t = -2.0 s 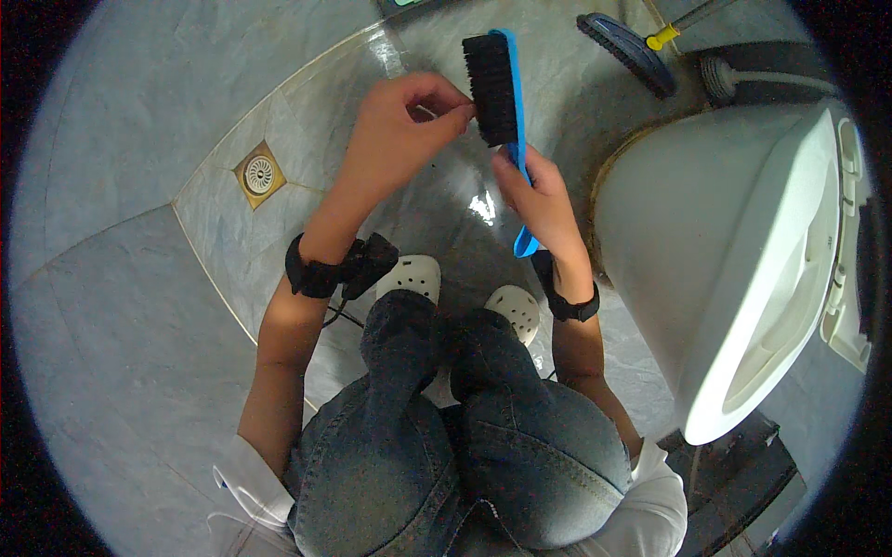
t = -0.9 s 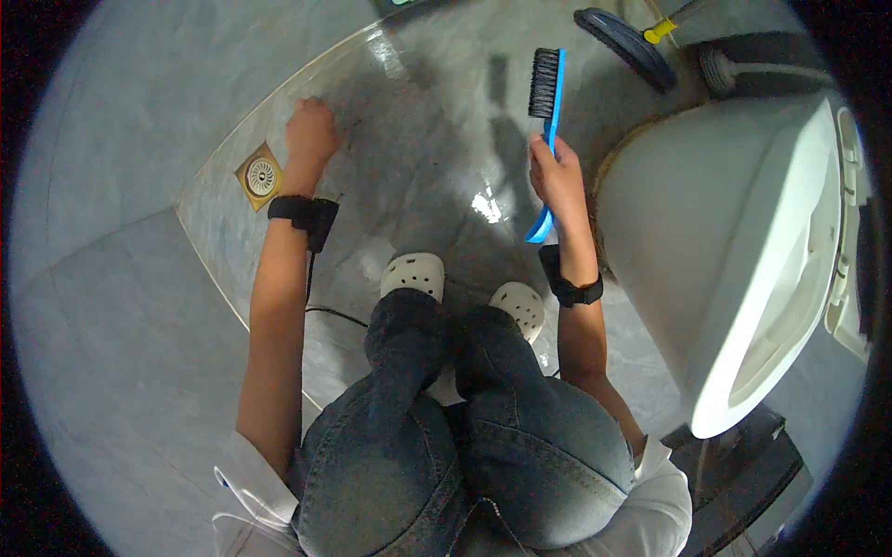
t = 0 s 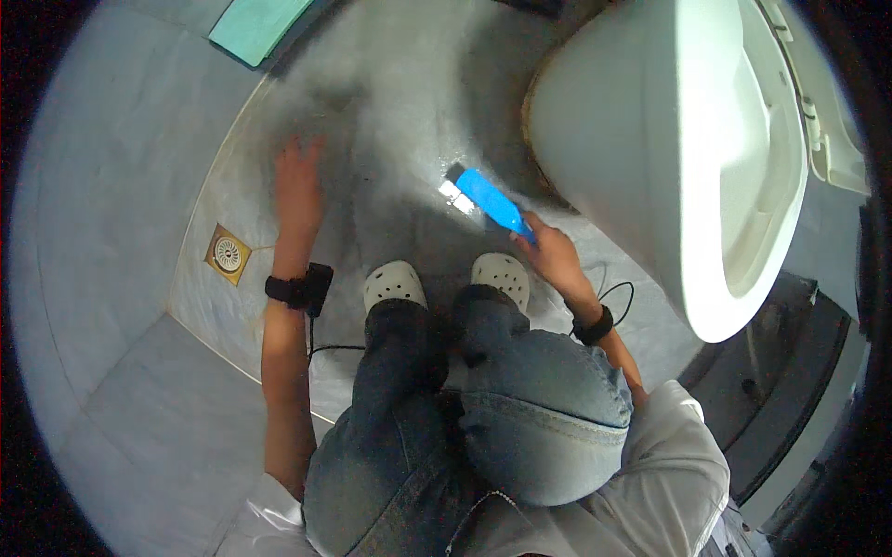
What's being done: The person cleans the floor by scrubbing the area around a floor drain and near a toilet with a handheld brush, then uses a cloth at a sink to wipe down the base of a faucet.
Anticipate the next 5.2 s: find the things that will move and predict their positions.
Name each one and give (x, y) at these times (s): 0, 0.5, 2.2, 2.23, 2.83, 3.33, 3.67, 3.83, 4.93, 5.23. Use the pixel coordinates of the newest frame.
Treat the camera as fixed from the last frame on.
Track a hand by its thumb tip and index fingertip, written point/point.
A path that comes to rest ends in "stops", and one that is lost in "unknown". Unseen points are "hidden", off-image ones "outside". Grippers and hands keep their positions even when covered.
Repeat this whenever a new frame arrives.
blue scrub brush with black bristles: (513, 223) (484, 245) (537, 243) (544, 254) (559, 275) (564, 327) (596, 387) (632, 432) hidden hidden
left hand: (315, 168)/(316, 148) (274, 222)/(271, 205) (362, 204)/(364, 197) (362, 204)/(363, 197) (354, 208)/(351, 200) (329, 213)/(329, 209) (265, 212)/(270, 214) (216, 254)/(228, 256) unknown
right hand: (516, 235)/(523, 215) (498, 256)/(503, 227) (544, 254)/(541, 233) (552, 267)/(549, 247) (564, 287)/(565, 265) (566, 341)/(575, 329) (603, 403)/(601, 393) (637, 447)/(633, 437) unknown

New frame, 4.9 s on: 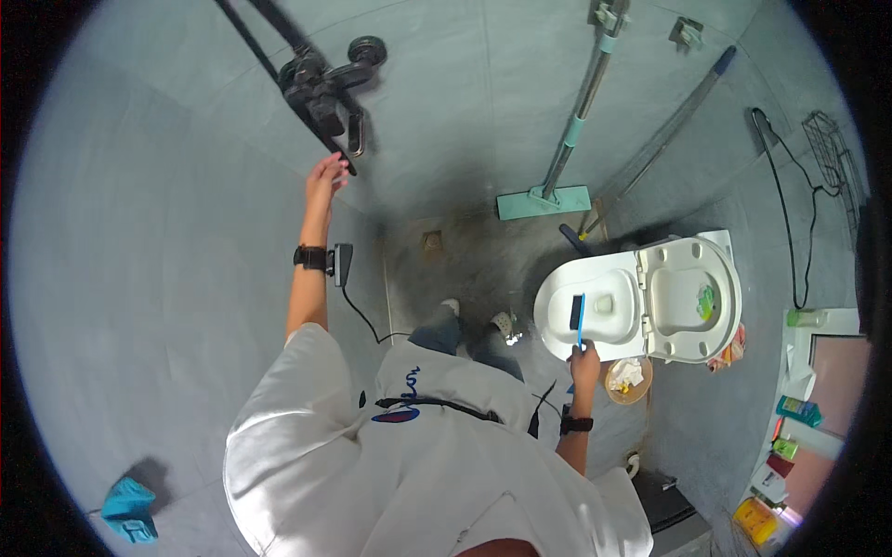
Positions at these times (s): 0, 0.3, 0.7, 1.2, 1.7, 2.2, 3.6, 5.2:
blue scrub brush with black bristles: (580, 331) (560, 335) (500, 331) (418, 234) (411, 206) (406, 214) (403, 207) (398, 194)
black shower faucet lever: (328, 114) (328, 114) (343, 148) (337, 153) (330, 157) (330, 157) (330, 157) (323, 162)
left hand: (339, 161)/(343, 154) (336, 156)/(334, 147) (346, 145)/(347, 152) (345, 145)/(352, 151) (336, 163)/(347, 168) (392, 178)/(400, 185) (383, 179)/(392, 180) (330, 157)/(337, 151)
right hand: (578, 345)/(583, 341) (561, 347)/(566, 342) (500, 335)/(500, 330) (418, 235)/(412, 235) (410, 205)/(405, 207) (399, 215)/(398, 219) (399, 209)/(401, 204) (396, 196)/(393, 182)

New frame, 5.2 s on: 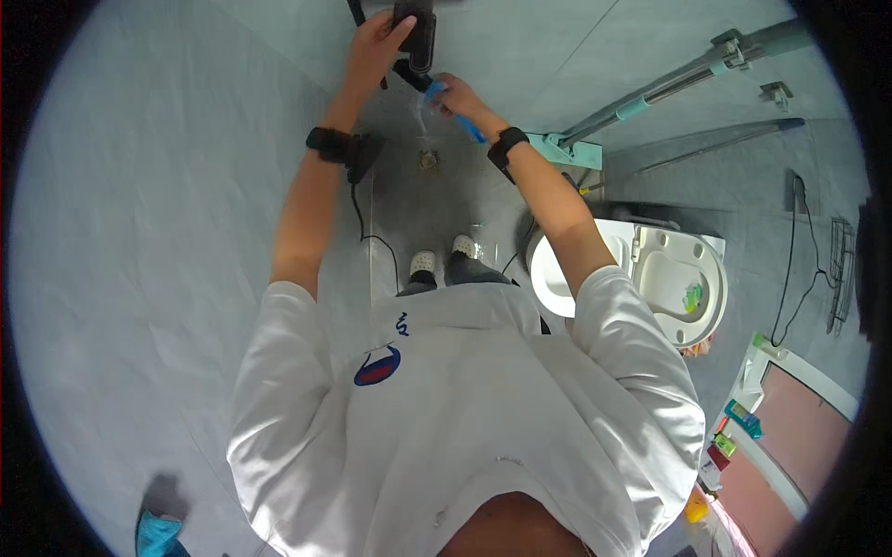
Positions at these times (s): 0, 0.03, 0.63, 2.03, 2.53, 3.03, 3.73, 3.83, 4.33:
blue scrub brush with black bristles: (439, 96) (440, 98) (511, 184) (521, 211) (513, 209) (520, 238) (510, 234) (507, 231) (506, 219)
left hand: (404, 24)/(408, 20) (412, 23)/(415, 19) (424, 113)/(437, 105) (428, 103)/(441, 94) (429, 91)/(443, 90) (422, 115)/(434, 113) (414, 89)/(427, 88) (406, 74)/(419, 72) outside/(408, 10)
right hand: (438, 97)/(436, 80) (441, 98)/(439, 80) (508, 175)/(507, 170) (518, 201)/(517, 198) (512, 200)/(511, 200) (523, 231)/(521, 230) (513, 225)/(511, 221) (511, 221)/(510, 218) (510, 213)/(509, 207)

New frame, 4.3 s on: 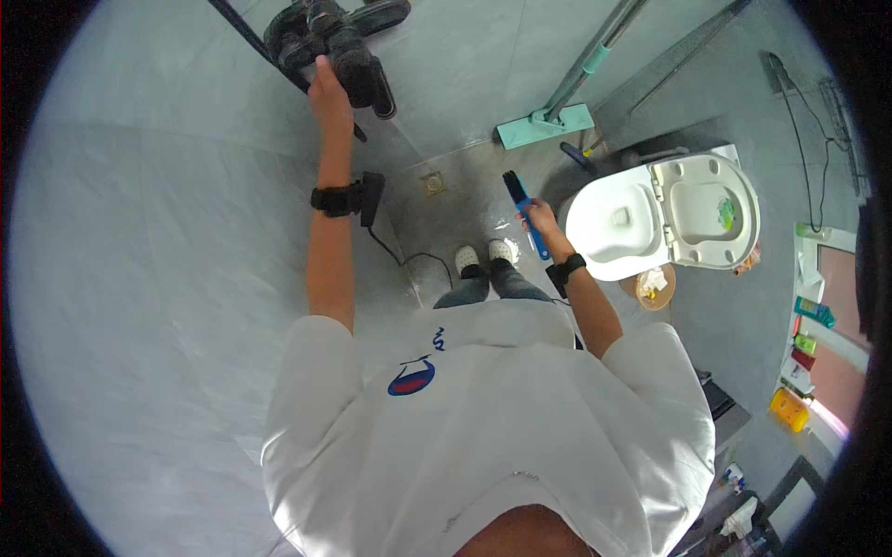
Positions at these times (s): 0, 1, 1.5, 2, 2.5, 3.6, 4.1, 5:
blue scrub brush with black bristles: (525, 213) (589, 265) (599, 309) (591, 321) (636, 392) (766, 356) (785, 326) (733, 325)
beige and orange patterned cloth: (748, 260) (748, 260) (748, 260) (748, 260) (748, 260) (748, 260) (748, 260) (736, 240)
left hand: (320, 62)/(347, 64) (349, 156)/(358, 158) (364, 266)/(369, 269) (365, 224)/(371, 228) (578, 222)/(579, 228) (740, 337)/(738, 337) (757, 310)/(756, 311) (706, 322)/(704, 326)
right hand: (527, 206)/(524, 200) (578, 262)/(578, 259) (589, 307)/(587, 312) (576, 321)/(572, 323) (609, 379)/(612, 377) (727, 349)/(731, 342) (750, 329)/(752, 321) (731, 247)/(737, 233)

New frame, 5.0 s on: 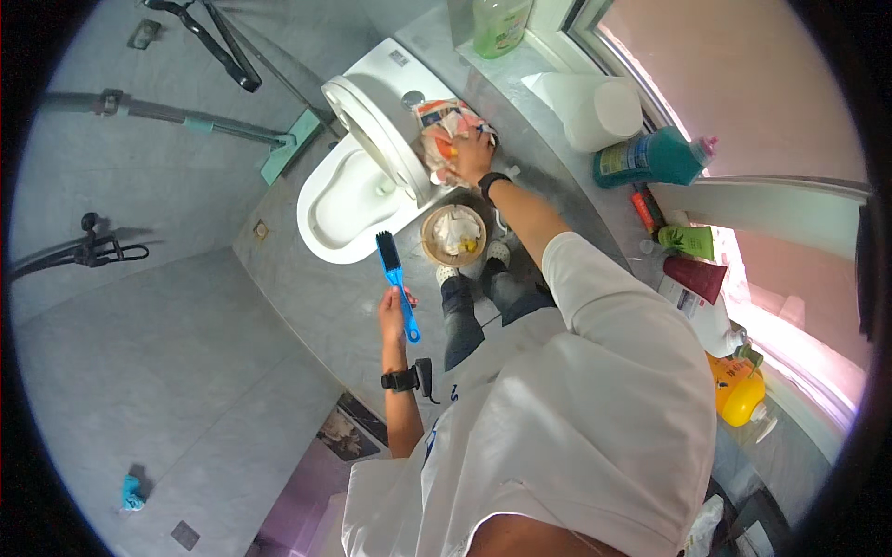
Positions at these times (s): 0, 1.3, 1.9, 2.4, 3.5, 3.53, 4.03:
blue scrub brush with black bristles: (397, 283) (437, 149) (409, 138) (432, 138) stops
beige and orange patterned cloth: (449, 149) (566, 234) (564, 257) (539, 375) (553, 499) (557, 499) (594, 483)
left hand: (399, 284)/(410, 288) (447, 134)/(452, 141) (439, 139)/(417, 144) (523, 353)/(563, 351) (575, 491)/(571, 486) (582, 491)/(576, 487) (609, 477)/(605, 476)
right hand: (457, 159)/(459, 137) (583, 255)/(590, 247) (581, 282)/(590, 271) (540, 374)/(547, 363) (539, 495)/(540, 487) (544, 494)/(545, 486) (557, 490)/(558, 481)

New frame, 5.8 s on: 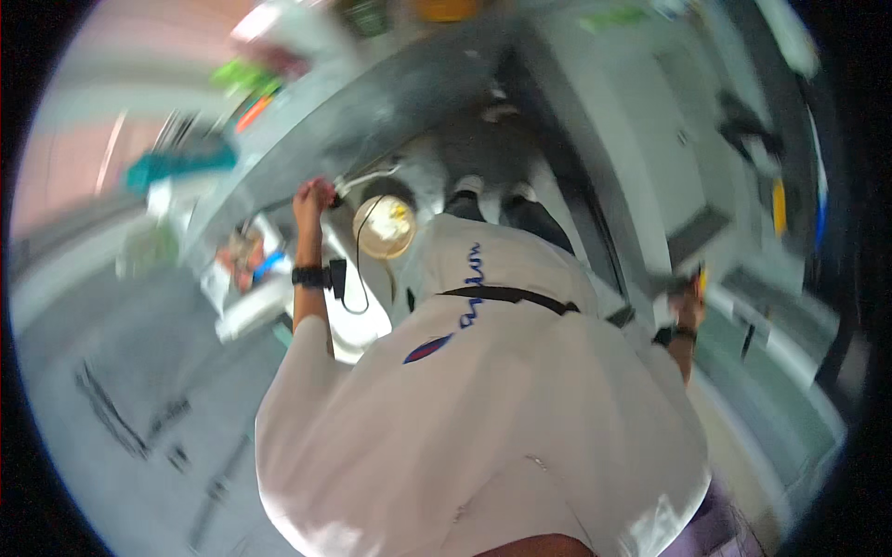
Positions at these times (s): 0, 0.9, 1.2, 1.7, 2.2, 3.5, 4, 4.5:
white, orange and yellow patterned cloth: (693, 290) (691, 195) (691, 156) (694, 136) (678, 144) (683, 159) (678, 150) (710, 180)
left hand: (315, 178)/(324, 176) (704, 175)/(703, 186) (699, 138)/(700, 143) (701, 118)/(704, 124) (692, 124)/(697, 142) (670, 153)/(669, 154) (681, 135)/(678, 146) (698, 178)/(705, 172)
right hand: (696, 289)/(693, 282) (709, 182)/(712, 165) (737, 155)/(743, 149) (730, 161)/(734, 152) (692, 148)/(689, 149) (688, 141)/(686, 140) (705, 156)/(698, 155) (725, 177)/(725, 172)

